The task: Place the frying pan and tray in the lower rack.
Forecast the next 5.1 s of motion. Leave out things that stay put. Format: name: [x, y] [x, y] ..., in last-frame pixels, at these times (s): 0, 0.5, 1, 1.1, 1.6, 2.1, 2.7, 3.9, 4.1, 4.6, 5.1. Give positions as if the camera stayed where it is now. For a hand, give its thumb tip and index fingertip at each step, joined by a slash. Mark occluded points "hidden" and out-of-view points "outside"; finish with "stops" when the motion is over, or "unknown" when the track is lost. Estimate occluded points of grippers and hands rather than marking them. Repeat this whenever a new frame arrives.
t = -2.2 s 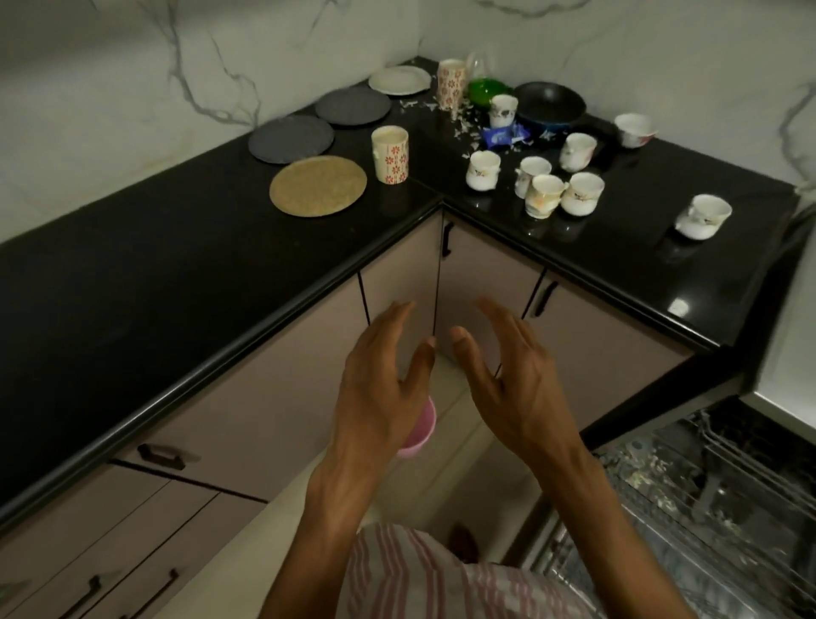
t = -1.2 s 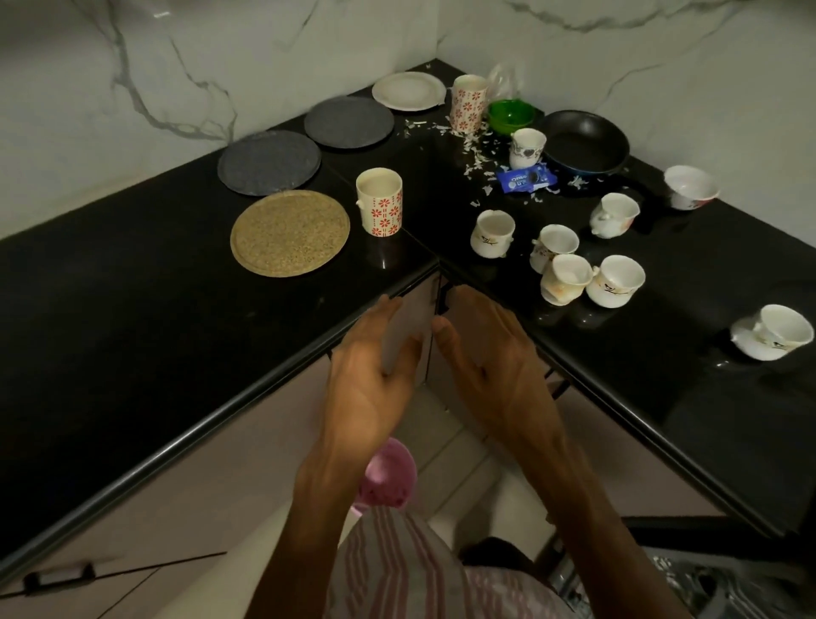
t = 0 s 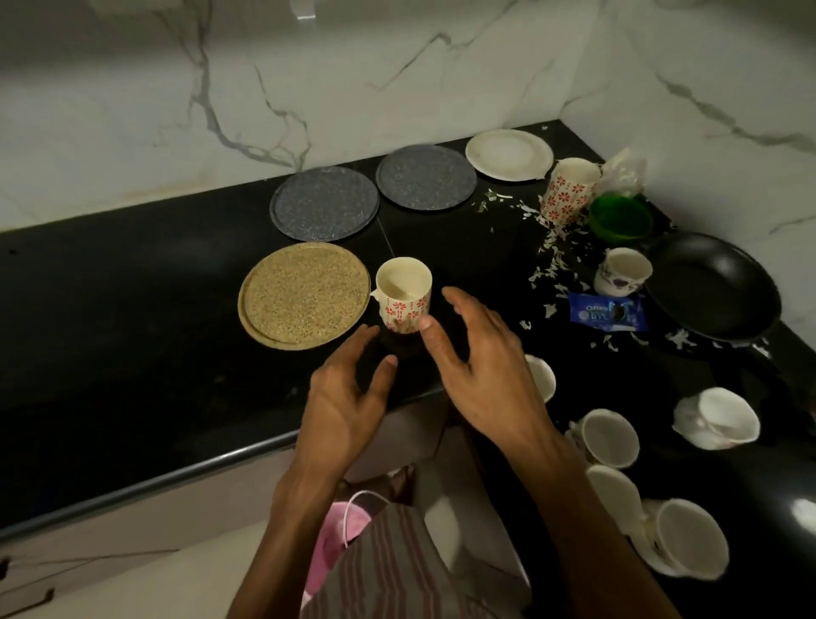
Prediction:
grey speckled plate: [324, 203] [324, 203] [324, 203] [323, 201] [327, 153] [317, 164] [320, 161] [358, 168] [361, 178] [394, 197] [389, 206]
grey speckled plate: [426, 177] [426, 177] [426, 177] [426, 177] [426, 177] [427, 181] [415, 168] [285, 237] [296, 241] [339, 256] [339, 261]
left hand: [392, 357]/[379, 321] [353, 223]/[348, 209] [346, 217]/[342, 205] [344, 219]/[340, 206] [308, 164]/[307, 140] [307, 171]/[308, 162] [312, 171]/[311, 155] [393, 213]/[393, 180] [373, 205]/[378, 187] [261, 295]/[239, 291] [247, 293]/[244, 296]
right hand: [428, 323]/[444, 284] [386, 204]/[400, 199] [363, 201]/[376, 210] [363, 194]/[373, 209] [358, 134]/[359, 152] [459, 189]/[473, 196] [436, 158]/[435, 161] [391, 170]/[386, 165] [402, 195]/[404, 173] [423, 218]/[423, 195] [421, 221]/[419, 200]

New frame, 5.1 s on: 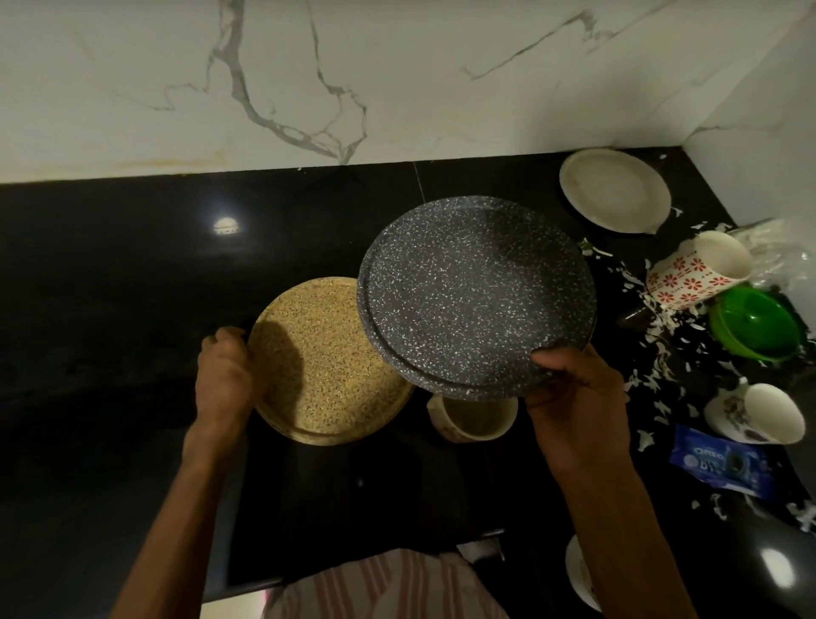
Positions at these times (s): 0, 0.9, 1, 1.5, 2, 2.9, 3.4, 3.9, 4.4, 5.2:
grey speckled plate: [479, 294] [536, 302] [533, 306] [546, 274] hidden hidden hidden hidden hidden hidden
grey speckled plate: [393, 357] [442, 343] [440, 349] hidden hidden hidden hidden hidden hidden hidden
tan speckled plate: [326, 361] [287, 315] [303, 322] [433, 334] [439, 316] [430, 277] [436, 276] [434, 423] outside outside
white plate: [615, 190] [615, 190] [615, 190] [615, 190] [615, 190] [617, 181] [594, 159] [510, 329] [558, 465] outside
left hand: [259, 349]/[254, 347] [162, 274]/[180, 292] [194, 278]/[210, 293] [311, 278]/[323, 277] [349, 286]/[350, 273] [352, 264]/[353, 257] [359, 260]/[360, 252] [393, 306]/[397, 302] [472, 447]/[463, 397] outside
right hand: [537, 356]/[534, 311] [584, 353]/[585, 315] [574, 353]/[577, 315] [564, 334]/[518, 319] [524, 312]/[513, 289] [626, 206]/[632, 212] [618, 196]/[615, 192] [605, 319]/[610, 289] [685, 523]/[685, 450] outside

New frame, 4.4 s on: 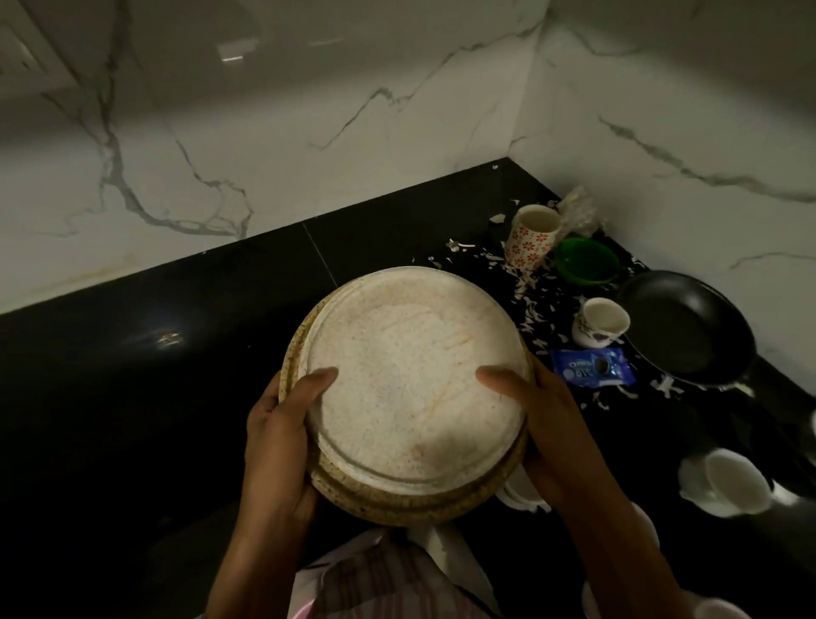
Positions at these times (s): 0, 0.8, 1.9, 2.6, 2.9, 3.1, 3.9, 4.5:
tan speckled plate: [389, 505] outside outside hidden hidden hidden hidden hidden
white plate: [412, 379] outside outside hidden hidden hidden hidden hidden
left hand: [335, 379]/[329, 353] [400, 610]/[401, 557] outside unknown
right hand: [484, 376]/[488, 337] outside unknown

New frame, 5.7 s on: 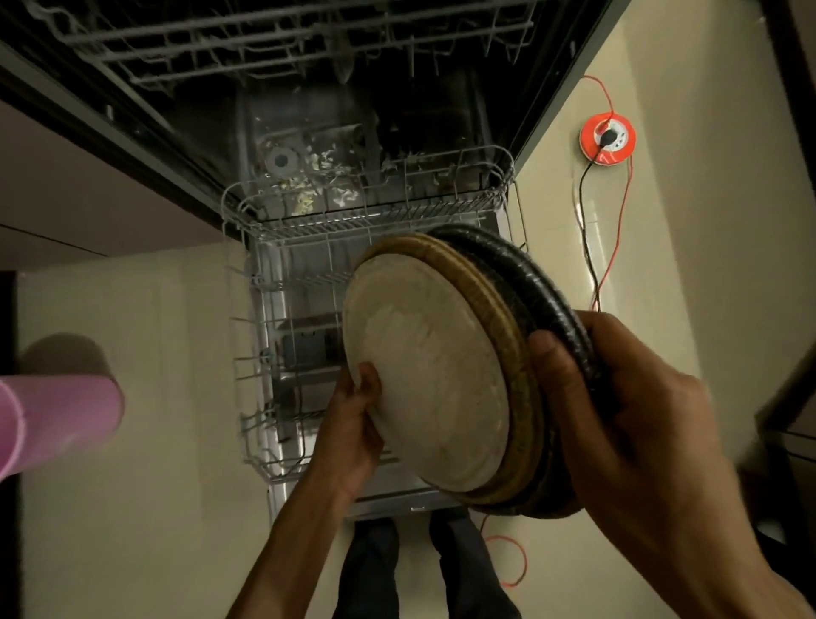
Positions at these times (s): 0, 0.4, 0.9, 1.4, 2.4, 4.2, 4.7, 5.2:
grey speckled plate: [525, 338] [531, 376] [475, 362] [487, 368] [494, 352] hidden [511, 232] [500, 223]
grey speckled plate: [555, 313] [555, 282] [545, 229] [513, 232] [501, 216] [482, 243] stops
tan speckled plate: [500, 357] [502, 367] [454, 352] [460, 358] [466, 346] hidden hidden [429, 377]
white plate: [426, 371] [437, 375] [407, 361] [409, 368] [413, 356] hidden hidden [403, 383]
left hand: [378, 356]/[378, 351] [417, 375]/[413, 359] [389, 381]/[395, 355] [389, 382]/[397, 354] [391, 368]/[398, 350] unknown
right hand: [536, 343]/[519, 337] [589, 264]/[576, 283] [576, 211]/[574, 207] [535, 204]/[537, 202] [512, 224]/[532, 199] unknown

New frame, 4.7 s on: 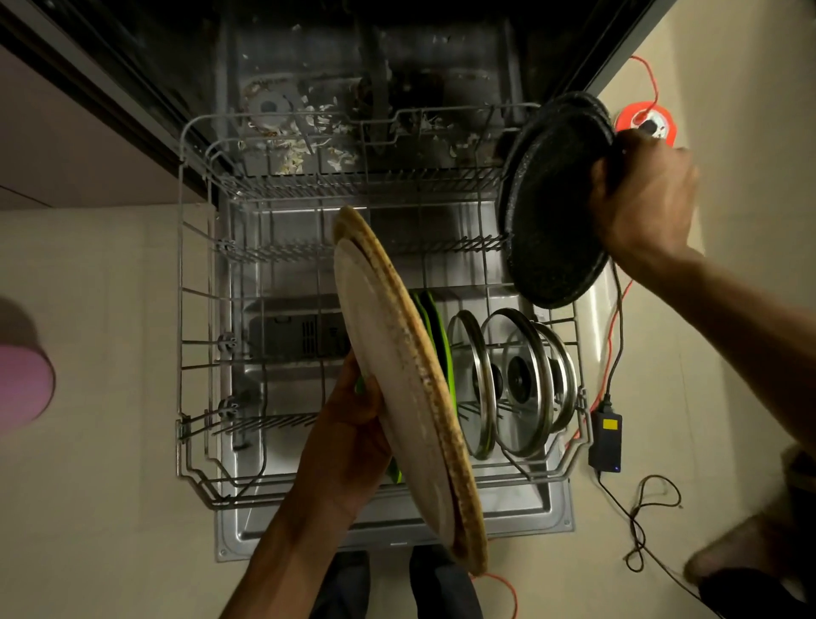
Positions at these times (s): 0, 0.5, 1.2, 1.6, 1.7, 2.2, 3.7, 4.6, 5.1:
grey speckled plate: [558, 204] [542, 194] [548, 181] stops
tan speckled plate: hidden [443, 391] [501, 321] [548, 269] [561, 255] [606, 206] [510, 188] stops
white plate: hidden [402, 395] [427, 347] [426, 349] [426, 349] [425, 351] [447, 331] [546, 191] [513, 204]
right hand: [614, 155]/[606, 148] [592, 148]/[604, 116] [494, 387]/[460, 319] unknown

